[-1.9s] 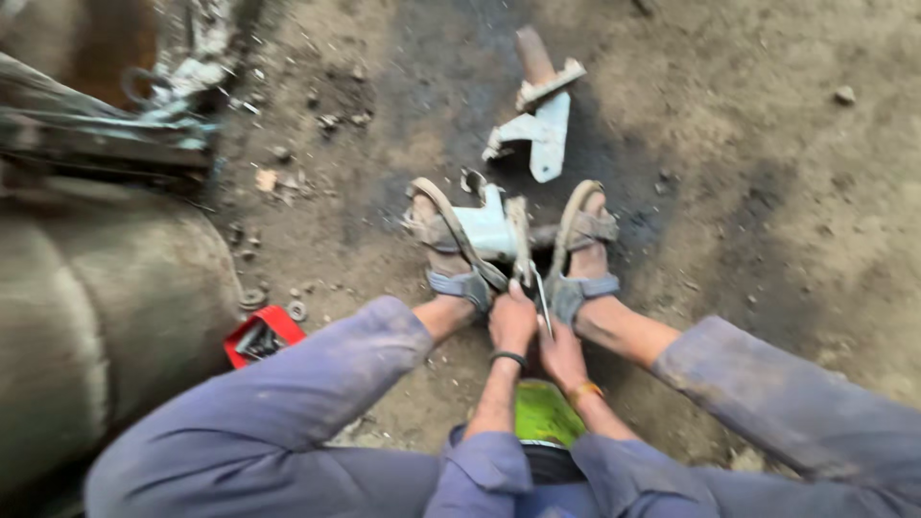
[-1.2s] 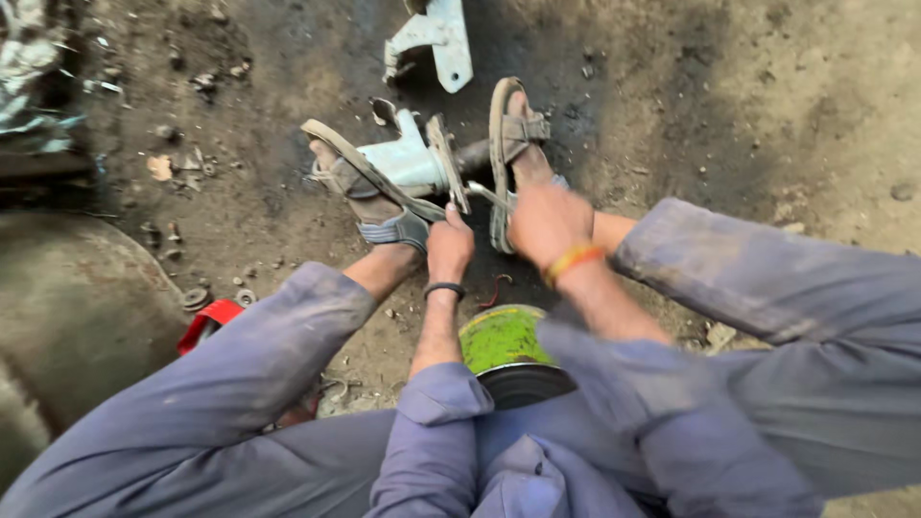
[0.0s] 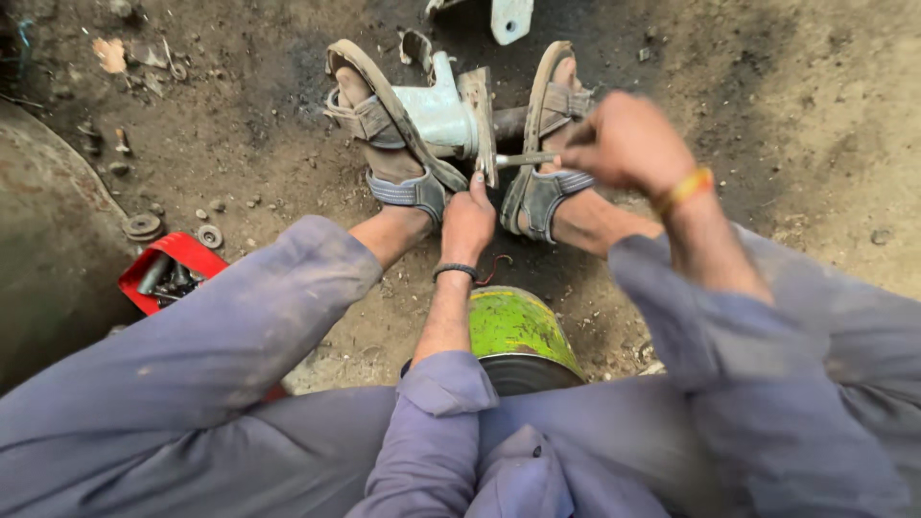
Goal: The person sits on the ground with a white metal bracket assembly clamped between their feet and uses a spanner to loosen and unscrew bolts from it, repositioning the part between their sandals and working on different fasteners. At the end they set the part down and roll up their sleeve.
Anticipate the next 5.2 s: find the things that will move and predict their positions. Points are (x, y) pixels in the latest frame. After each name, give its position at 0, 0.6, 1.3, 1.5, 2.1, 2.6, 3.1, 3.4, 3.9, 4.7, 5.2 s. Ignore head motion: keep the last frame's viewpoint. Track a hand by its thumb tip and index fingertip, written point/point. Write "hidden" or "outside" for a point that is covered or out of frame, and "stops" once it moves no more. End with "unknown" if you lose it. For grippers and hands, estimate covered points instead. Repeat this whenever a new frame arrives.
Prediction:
long offset ring spanner: (557, 155) (547, 189) (567, 184) (565, 182) (550, 113) (556, 137) (559, 149) (558, 148) (564, 152) (587, 171) (600, 184)
short open-ended spanner: (479, 171) (478, 186) (479, 177) (479, 191) hidden hidden (478, 184) (481, 187) hidden hidden hidden
left hand: (482, 174)/(484, 205) (477, 204)/(471, 208) (465, 163)/(471, 160) (450, 132)/(451, 118) (475, 125)/(478, 104) (470, 166)/(469, 163) (451, 143)/(458, 153) (460, 130)/(467, 140) (457, 121)/(469, 128) (589, 127)/(588, 139) (608, 147)/(598, 159)
right hand: (555, 159)/(566, 142) (545, 206)/(548, 196) (565, 202)/(561, 184) (564, 191)/(589, 188) (555, 99)/(574, 91) (563, 129)/(591, 120) (577, 156)/(586, 146) (571, 156)/(587, 144) (584, 159)/(595, 157) (599, 200)/(612, 202) (604, 211)/(606, 205)

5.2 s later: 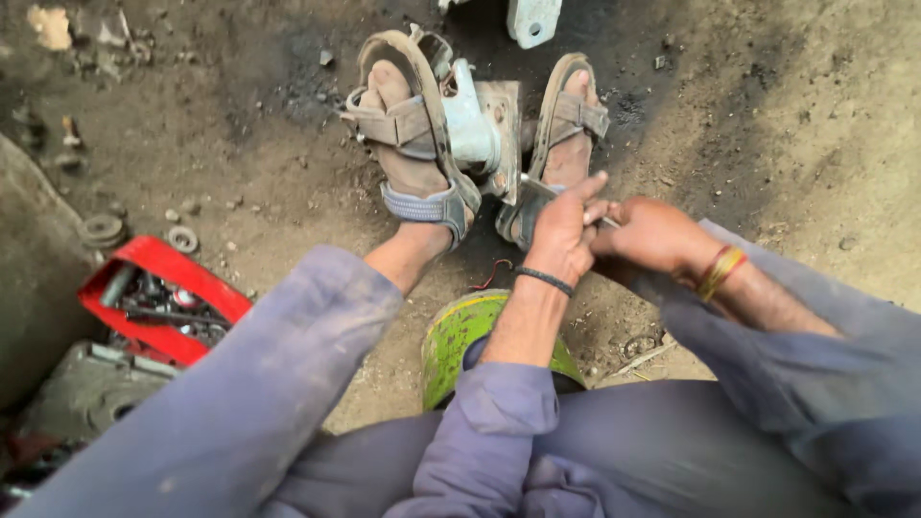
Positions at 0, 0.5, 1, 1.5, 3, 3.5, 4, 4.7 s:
long offset ring spanner: (591, 213) (591, 229) (596, 214) (599, 237) (592, 243) (515, 261) (538, 245) (581, 197)
left hand: (601, 176)/(590, 187) (600, 199)/(595, 204) (592, 171)/(579, 182) (611, 206)/(589, 210) (581, 179)/(572, 202) (565, 229)/(551, 249) (554, 201)/(557, 221) (467, 210)/(451, 206)
right hand: (597, 245)/(597, 234) (593, 258)/(594, 247) (601, 254)/(619, 244) (608, 276)/(617, 274) (753, 154)/(773, 76) (609, 226)/(606, 192) (627, 224)/(612, 217) (572, 150)/(566, 155)

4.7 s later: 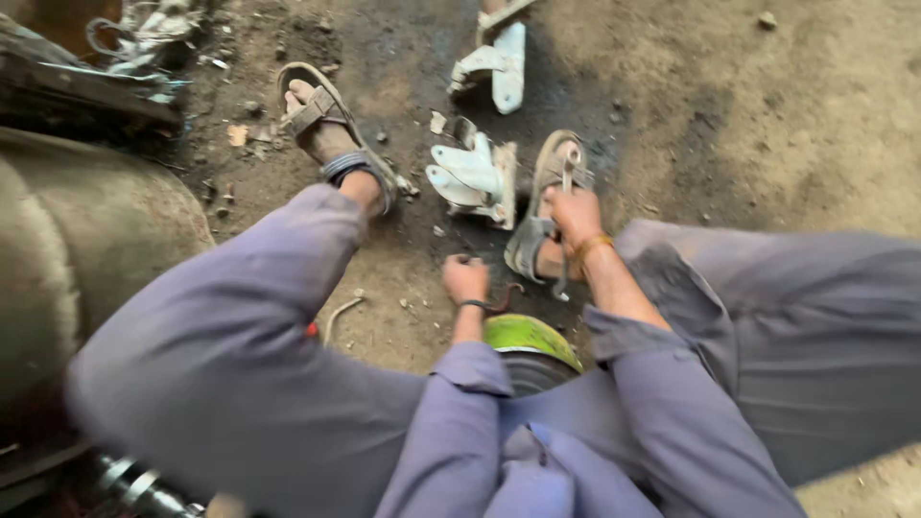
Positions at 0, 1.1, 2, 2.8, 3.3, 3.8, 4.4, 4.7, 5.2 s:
white metal bracket assembly with rusty shaft: (478, 178) (478, 178) (478, 178) (482, 163) (499, 149) (506, 161) (493, 179) (492, 169) (478, 159)
long offset ring spanner: (566, 226) (530, 223) (546, 204) (549, 185) (564, 197) (566, 182) (555, 205) (553, 211) (538, 212)
short open-ended spanner: (463, 260) (478, 219) (477, 197) (433, 149) (461, 129) (470, 154) (442, 175) (447, 147) (434, 144)
left hand: (475, 249)/(463, 248) (472, 215)/(461, 223) (484, 189)/(487, 194) (465, 139)/(456, 142) (476, 136)/(467, 136) (479, 148)/(473, 164) (451, 156)/(464, 173) (460, 139)/(463, 150) (462, 145)/(453, 139)
right hand: (549, 187)/(547, 193) (506, 192)/(520, 198) (501, 176)/(529, 195) (548, 127)/(534, 153) (548, 153)/(555, 168) (539, 154)/(544, 163) (532, 196)/(536, 187) (529, 207)/(532, 196) (508, 203)/(512, 190)

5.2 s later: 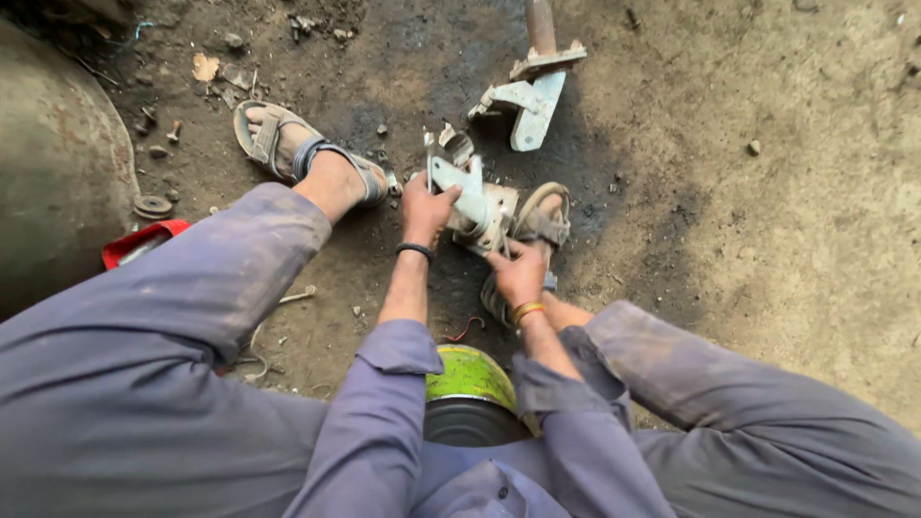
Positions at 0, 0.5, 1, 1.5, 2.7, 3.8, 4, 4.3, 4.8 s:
white metal bracket assembly with rusty shaft: (473, 204) (485, 203) (488, 208) (480, 205) (446, 193) stops
long offset ring spanner: (512, 269) (506, 270) (514, 282) (499, 284) (469, 268) (483, 251) (483, 269) (478, 267) (501, 239)
short open-ended spanner: (429, 170) (443, 168) (449, 212) (469, 258) (420, 239) (423, 226) stops
left hand: (458, 182)/(450, 171) (468, 186)/(462, 170) (464, 196)/(451, 195) (460, 258)/(458, 267) (424, 234)/(423, 223) (447, 223)/(423, 210) stops
right hand: (486, 252)/(492, 238) (488, 252)/(495, 240) (514, 245)/(509, 252) (503, 243)/(491, 239) (461, 232)/(450, 223) (484, 239)/(475, 254) (485, 240)/(483, 247) (478, 247)/(474, 248) (494, 223)/(491, 241)

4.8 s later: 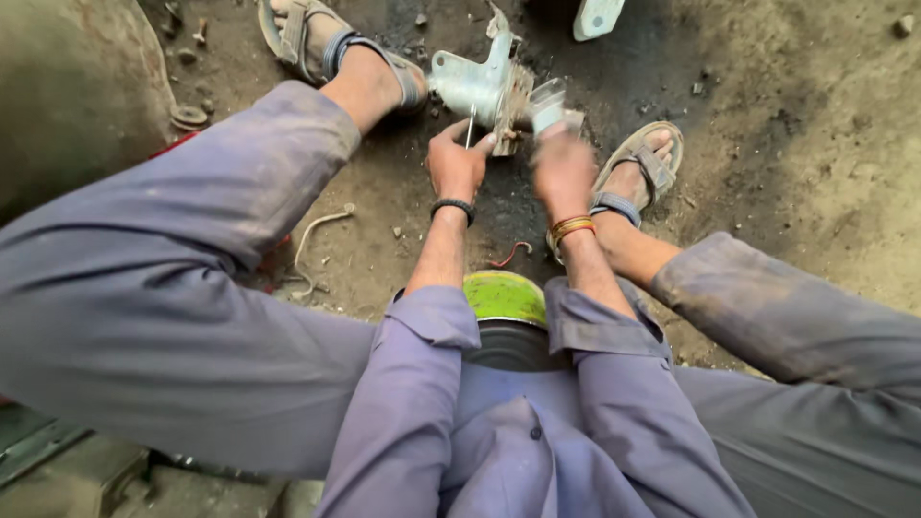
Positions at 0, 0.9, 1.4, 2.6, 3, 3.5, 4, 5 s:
long offset ring spanner: (555, 152) (545, 168) (576, 150) (573, 156) (568, 150) (574, 153) (566, 157) (506, 167)
left hand: (496, 132)/(468, 115) (497, 134)/(472, 116) (494, 133)/(470, 113) (473, 155)/(468, 159) (469, 155)/(464, 154) (479, 146)/(470, 151) (454, 128)/(461, 131) (487, 127)/(486, 127)
right hand: (548, 133)/(543, 155) (541, 135)/(537, 157) (571, 125)/(565, 142) (558, 134)/(557, 143) (556, 123)/(557, 135) (557, 119)/(555, 128) (560, 128)/(557, 135) (509, 168)/(519, 186)

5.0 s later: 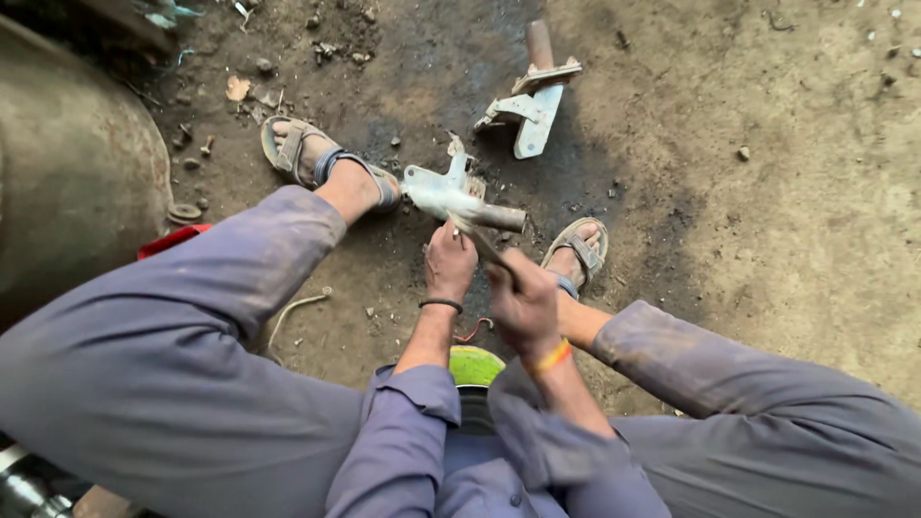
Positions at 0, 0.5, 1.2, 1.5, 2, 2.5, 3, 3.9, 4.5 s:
white metal bracket assembly with rusty shaft: (455, 197) (455, 197) (455, 197) (455, 197) (455, 197) (455, 197) (455, 197) (499, 201) (500, 201)
long offset ring spanner: (489, 253) (480, 235) (466, 238) (462, 233) (469, 240) (495, 225) (655, 208) (580, 210) (566, 237)
short open-ended spanner: (456, 230) (459, 229) (454, 235) (455, 234) (456, 233) (454, 233) (433, 237) (469, 249) (492, 257)
left hand: (466, 223)/(464, 223) (468, 223)/(465, 224) (467, 223)/(463, 226) (467, 226)/(467, 223) (471, 224)/(469, 219) (468, 229)/(464, 219) (431, 208)/(434, 215) (490, 208)/(510, 227) (487, 249)/(489, 282)
right hand: (492, 254)/(499, 268) (494, 255)/(501, 261) (483, 253)/(491, 261) (480, 256)/(490, 263) (478, 254)/(491, 260) (509, 242)/(512, 253) (650, 221)/(615, 242) (570, 229)/(552, 243) (555, 225)/(566, 230)

